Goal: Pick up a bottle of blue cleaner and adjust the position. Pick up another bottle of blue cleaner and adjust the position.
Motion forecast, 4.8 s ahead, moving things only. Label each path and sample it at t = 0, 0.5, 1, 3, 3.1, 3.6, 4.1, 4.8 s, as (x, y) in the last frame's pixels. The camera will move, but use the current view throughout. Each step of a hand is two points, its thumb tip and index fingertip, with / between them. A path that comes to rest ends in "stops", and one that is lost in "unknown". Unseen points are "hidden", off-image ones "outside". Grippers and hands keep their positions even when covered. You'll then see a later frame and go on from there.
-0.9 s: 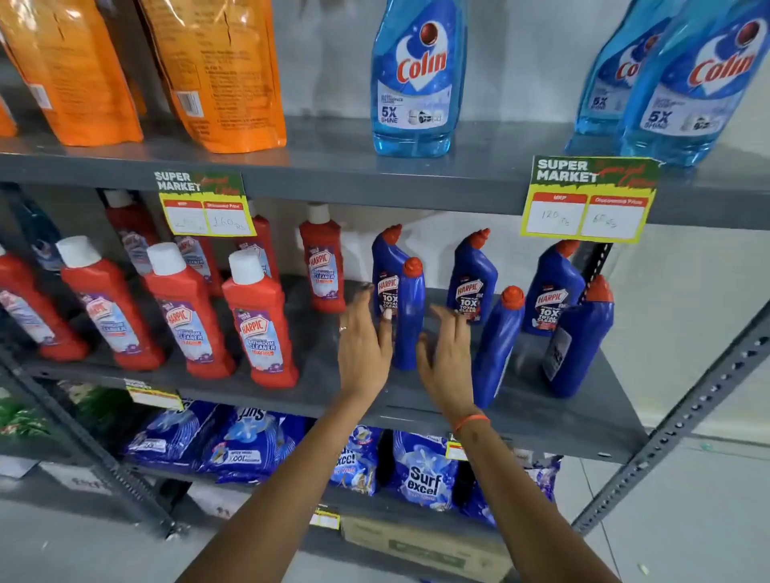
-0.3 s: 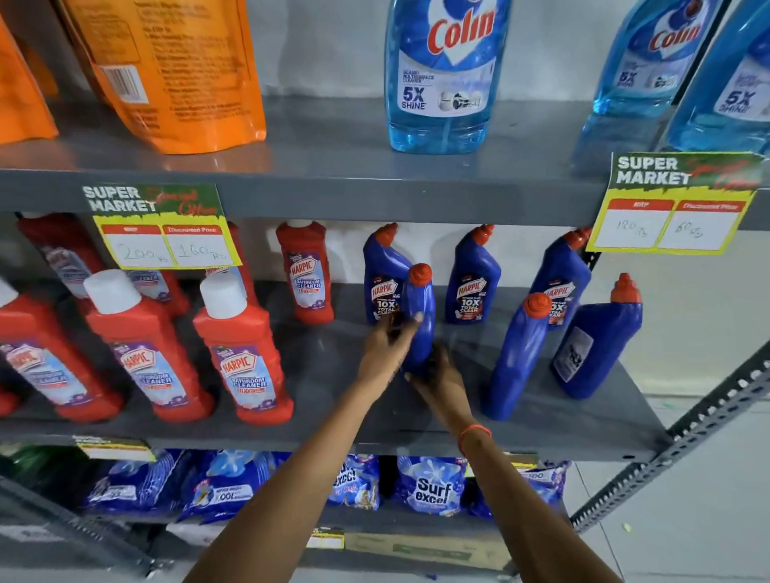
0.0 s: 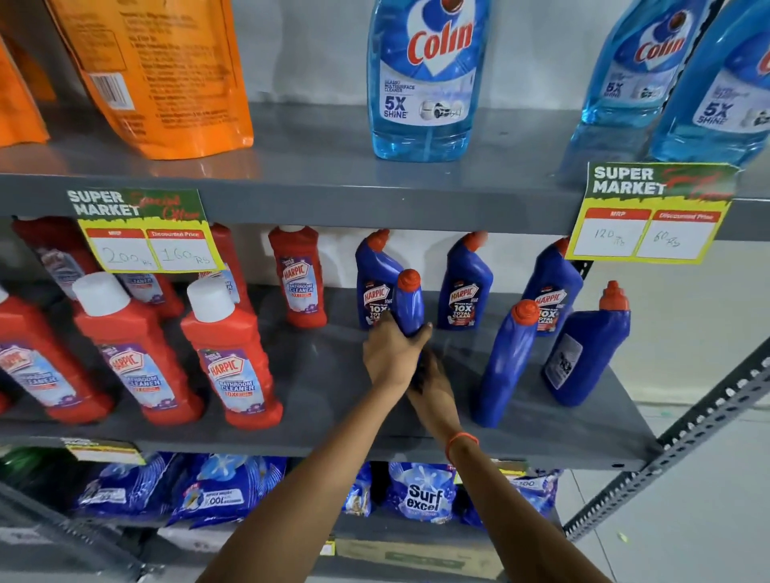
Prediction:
blue Harpic cleaner bottle: (410, 319) (396, 316) (385, 306) (387, 333) stops
blue Harpic cleaner bottle: (507, 364) (507, 364) (507, 364) (499, 360) (498, 360) (514, 330) (504, 337) (525, 346)
left hand: (429, 323)/(402, 327) (400, 309)/(393, 293) (414, 301)/(372, 291) (534, 361)/(502, 348) (530, 360)/(503, 347) (564, 329)/(513, 306) (516, 348)/(503, 321) (562, 347)/(512, 290)
right hand: (395, 381)/(411, 351) (391, 379)/(413, 341) (381, 374)/(403, 354) (505, 416)/(501, 393) (505, 419)/(502, 394) (510, 387)/(513, 358) (504, 388)/(516, 348) (527, 392)/(543, 377)

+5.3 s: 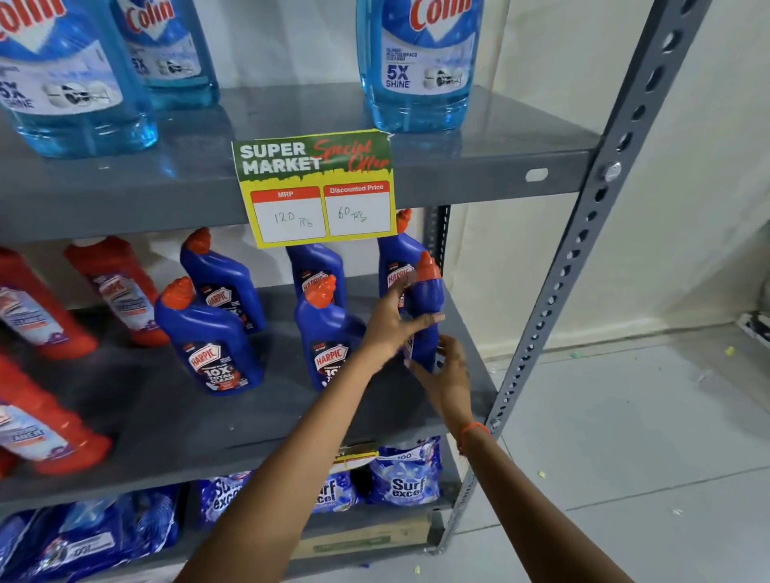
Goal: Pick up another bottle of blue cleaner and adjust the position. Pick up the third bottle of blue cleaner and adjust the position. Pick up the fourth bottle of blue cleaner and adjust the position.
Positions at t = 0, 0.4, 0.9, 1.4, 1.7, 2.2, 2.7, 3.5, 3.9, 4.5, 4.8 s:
blue Harpic cleaner bottle: (328, 339) (328, 339) (328, 339) (328, 339) (328, 339) (328, 339) (328, 339) (328, 339) (338, 339) (331, 367) (328, 368)
blue Harpic cleaner bottle: (425, 315) (430, 305) (432, 298) (438, 307) (433, 313) (426, 312) (428, 318) (438, 347) stops
left hand: (444, 322)/(419, 280) (435, 310)/(422, 273) (452, 291)/(419, 290) (448, 300)/(438, 276) (429, 305)/(420, 288) (411, 367)/(399, 327) (410, 368)/(403, 344) (419, 403)/(397, 373) (340, 381)/(306, 360) (322, 416)/(312, 394) (318, 417)/(308, 392)
right hand: (406, 363)/(430, 339) (422, 347)/(436, 327) (398, 355)/(449, 311) (440, 339)/(448, 316) (439, 334)/(442, 314) (445, 360)/(453, 320) (454, 366)/(438, 343) (448, 410)/(452, 384) (359, 391)/(362, 365) (357, 429)/(356, 389) (347, 427)/(354, 388)

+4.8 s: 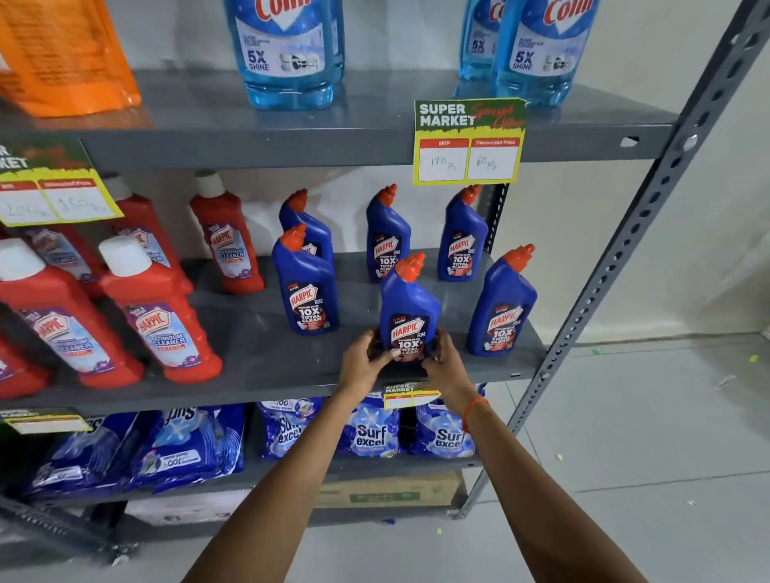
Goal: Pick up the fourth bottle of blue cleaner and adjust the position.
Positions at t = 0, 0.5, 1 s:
left hand: (399, 352)/(387, 334) (362, 330)/(351, 315) (306, 321)/(297, 307)
right hand: (421, 363)/(425, 334) (401, 330)/(400, 306) (324, 314)/(337, 290)

